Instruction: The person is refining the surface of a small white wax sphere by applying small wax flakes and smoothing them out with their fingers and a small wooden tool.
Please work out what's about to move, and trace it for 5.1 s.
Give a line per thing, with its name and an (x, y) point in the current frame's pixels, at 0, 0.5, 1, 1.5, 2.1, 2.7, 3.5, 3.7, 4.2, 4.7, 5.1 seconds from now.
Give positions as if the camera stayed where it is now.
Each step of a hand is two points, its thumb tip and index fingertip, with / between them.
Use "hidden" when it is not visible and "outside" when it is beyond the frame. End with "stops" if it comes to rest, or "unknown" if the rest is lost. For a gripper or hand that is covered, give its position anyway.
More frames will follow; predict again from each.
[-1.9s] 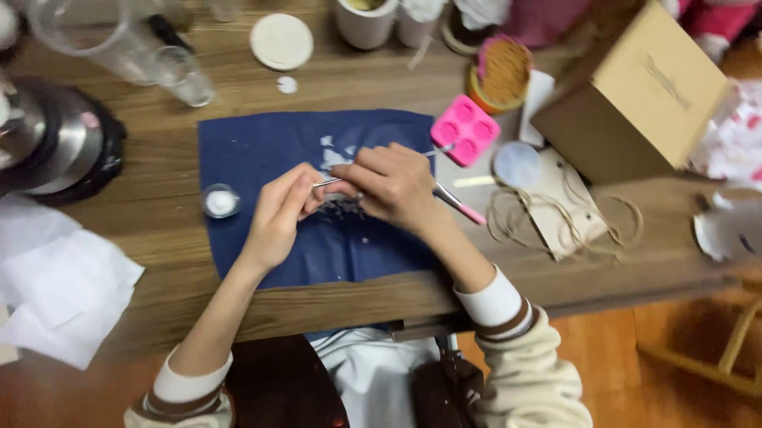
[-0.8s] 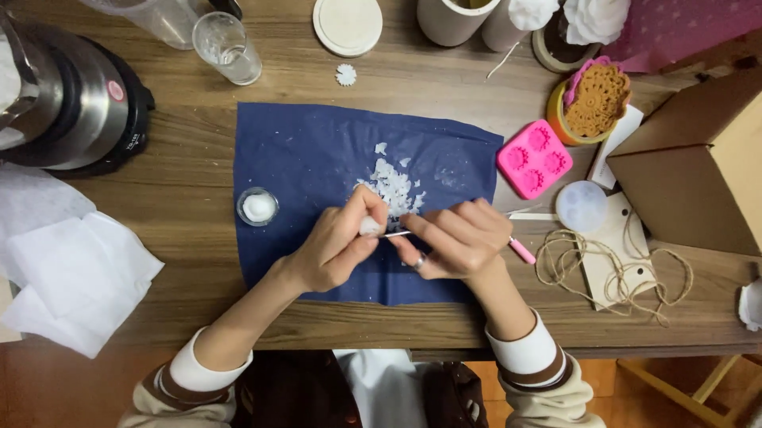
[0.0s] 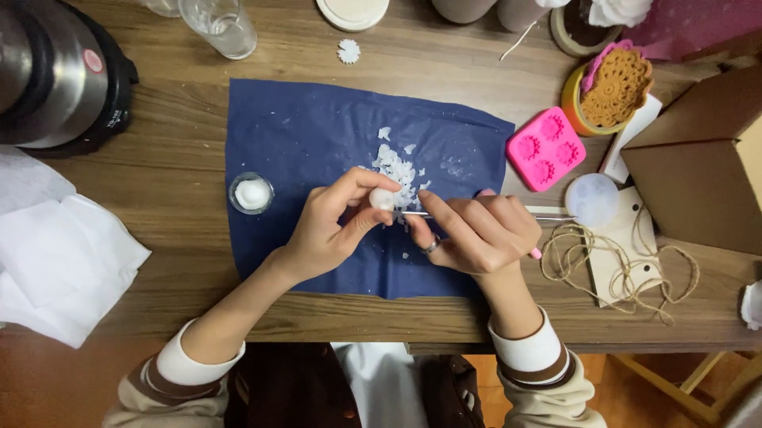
small white wax sphere: (382, 200) (379, 201) (376, 198) (378, 201) (381, 211) (376, 207) (371, 218) stops
thin metal sculpting tool: (482, 218) (475, 217) (472, 219) (474, 218) (476, 222) (474, 233) (464, 239) (464, 239) (468, 239) stops
left hand: (393, 207)/(398, 188) (391, 218)/(393, 188) (388, 217)/(387, 185) (393, 215)/(390, 185) (389, 230)/(400, 204) (395, 218)/(392, 189) (377, 231)/(395, 206) (376, 231)/(398, 207) (375, 228)/(401, 221) (388, 233)/(399, 204) (380, 229)/(399, 224)
right hand: (416, 217)/(424, 194) (425, 214)/(427, 192) (420, 216)/(422, 197) (422, 209)/(421, 192) (427, 227)/(435, 205) (420, 209)/(421, 194) (414, 223)/(411, 214) (417, 225)/(412, 213) (422, 226)/(415, 218) (422, 219)/(417, 214) (420, 223)/(415, 220)

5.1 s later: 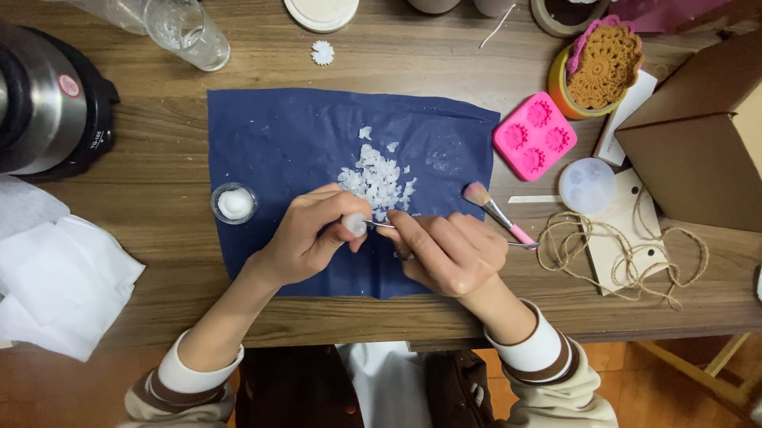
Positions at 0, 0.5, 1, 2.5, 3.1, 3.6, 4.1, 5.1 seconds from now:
small white wax sphere: (354, 225) (350, 235) (347, 247) (362, 209) (361, 214) (357, 226) (351, 248) (354, 226)
left hand: (357, 233)/(380, 225) (346, 227)/(357, 256) (345, 225)/(342, 270) (374, 211)/(373, 191) (374, 216)/(376, 196) (362, 241)/(378, 218) (346, 241)/(352, 267) (343, 222)/(362, 239)
right hand: (396, 224)/(393, 221) (391, 230)/(389, 227) (389, 241)/(386, 235) (399, 209)/(406, 204) (395, 216)/(402, 212) (396, 228)/(403, 226) (384, 242)/(396, 241) (391, 227)/(399, 227)

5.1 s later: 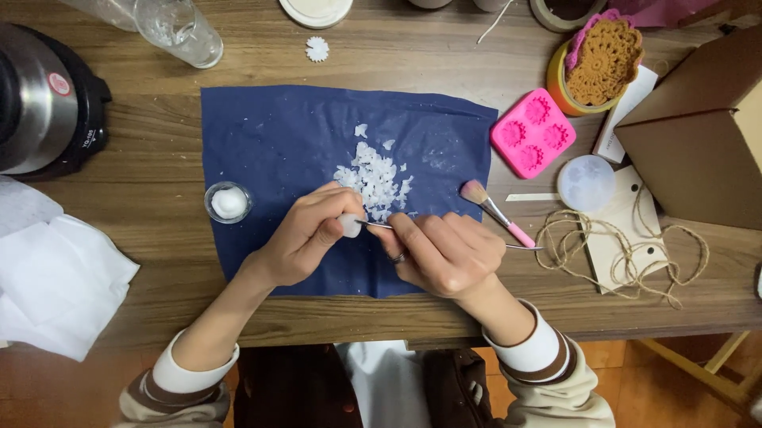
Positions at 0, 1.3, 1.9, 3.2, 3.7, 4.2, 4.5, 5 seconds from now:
small white wax sphere: (349, 225) (348, 224) (347, 229) (350, 225) (344, 243) (350, 262) (344, 227) (363, 223)
thin metal sculpting tool: (446, 238) (445, 237) (443, 239) (442, 233) (436, 238) (418, 237) (425, 236) (433, 229)
left hand: (337, 221)/(357, 238) (342, 234)/(364, 225) (337, 227)/(355, 245) (349, 231)/(369, 228) (343, 217)/(331, 258) (361, 243)/(330, 277) (346, 229)/(353, 235) (379, 235)/(367, 220)
right hand: (386, 225)/(394, 225) (382, 224)/(394, 226) (380, 231)/(390, 230) (383, 221)/(393, 223) (377, 236)/(385, 237) (369, 254)/(383, 253) (377, 259)/(392, 250) (372, 223)/(372, 218)

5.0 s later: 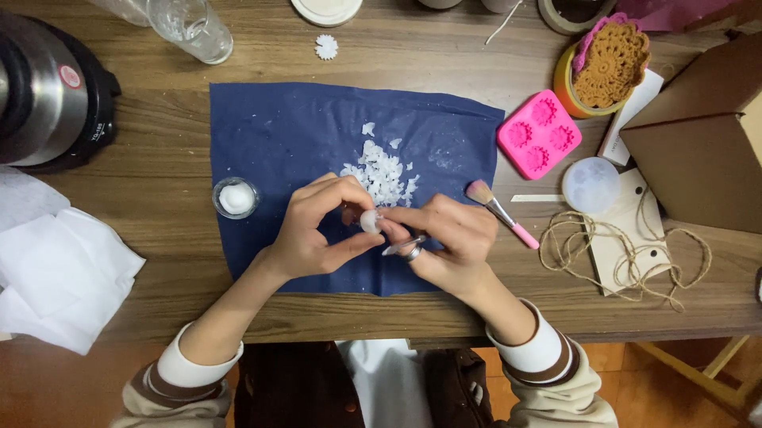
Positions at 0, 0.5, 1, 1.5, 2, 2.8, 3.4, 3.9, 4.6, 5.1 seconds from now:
small white wax sphere: (370, 221) (369, 213) (374, 216) (371, 214) (347, 205) (349, 197) (352, 194) (360, 195) (366, 206) (365, 215)
thin metal sculpting tool: (441, 228) (452, 220) (440, 236) (446, 243) (440, 211) (435, 210) (436, 209) (440, 211) (455, 222) (441, 226)
left hand: (386, 233)/(374, 219) (382, 225)/(377, 201) (385, 221)/(382, 200) (383, 222)/(380, 194) (367, 215)/(357, 191) (353, 207)/(371, 180) (358, 204)/(368, 182) (367, 203)/(374, 177) (366, 206)/(382, 191) (372, 216)/(378, 201)
right hand: (381, 221)/(381, 216) (384, 215)/(391, 211) (393, 220)/(388, 222) (407, 221)/(409, 223) (393, 228)/(398, 203) (412, 198)/(397, 185) (415, 188)/(381, 170) (409, 197)/(396, 191) (416, 218)/(388, 202) (391, 220)/(384, 217)

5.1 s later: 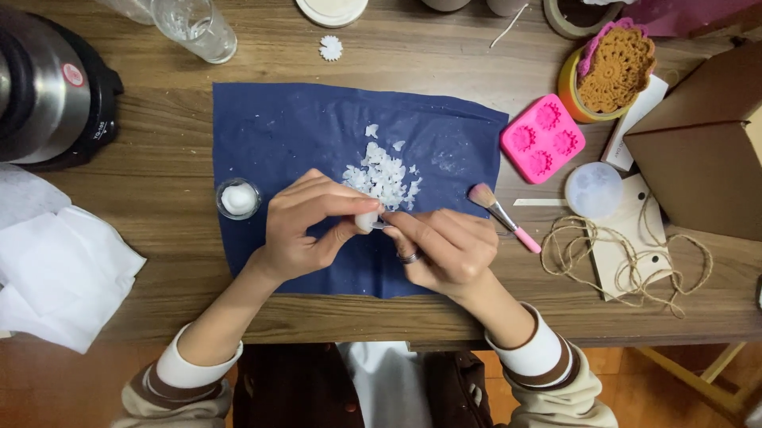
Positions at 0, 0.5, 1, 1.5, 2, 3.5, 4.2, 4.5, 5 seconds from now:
small white wax sphere: (367, 219) (364, 213) (368, 209) (368, 218) (367, 231) (361, 213) (372, 201) (371, 202) (370, 210)
thin metal sculpting tool: (443, 231) (445, 227) (462, 225) (457, 230) (435, 228) (455, 225) (474, 224) (468, 229) (469, 235)
left hand: (374, 220)/(381, 205) (372, 210)/(380, 198) (376, 215)/(383, 196) (375, 225)/(383, 208) (375, 232)/(384, 220) (351, 209)/(375, 204) (383, 216)/(381, 184) (376, 211)/(378, 192) (373, 208)/(388, 200)
right hand: (393, 224)/(386, 220) (398, 221)/(391, 216) (405, 208)/(399, 203) (398, 225)/(389, 217) (389, 230)/(381, 231) (400, 218)/(395, 218) (410, 201)/(404, 190) (416, 211)/(399, 188) (409, 216)/(396, 200)

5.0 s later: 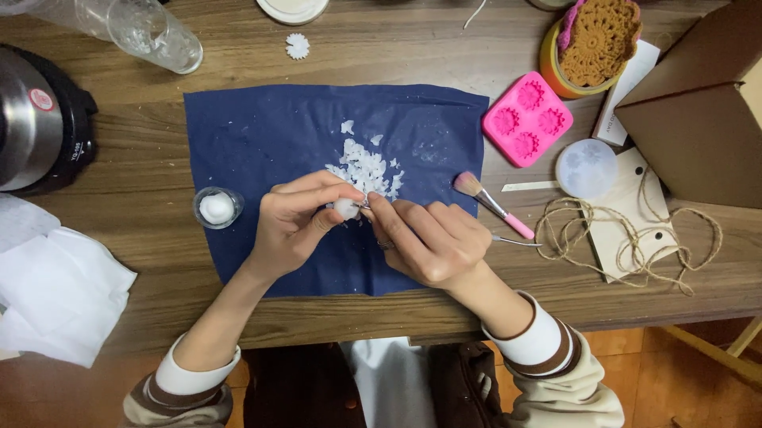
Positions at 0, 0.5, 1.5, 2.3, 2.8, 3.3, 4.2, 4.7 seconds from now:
small white wax sphere: (345, 209) (344, 210) (344, 206) (344, 219) (339, 236) (344, 218) (345, 218) (338, 236)
thin metal sculpting tool: (446, 227) (445, 227) (435, 221) (433, 225) (429, 233) (436, 229) (438, 231) (431, 239)
left hand: (347, 207)/(364, 197) (336, 206)/(360, 204) (361, 221)/(361, 194) (345, 229)/(353, 239) (328, 222)/(333, 261) (336, 220)/(356, 225) (333, 214)/(358, 222) (333, 209)/(332, 254)
right hand: (383, 212)/(370, 197) (392, 224)/(369, 202) (377, 207)/(366, 209) (383, 219)/(371, 219) (378, 243)/(371, 242) (386, 227)/(376, 223) (388, 227)/(377, 219) (379, 242)/(370, 234)

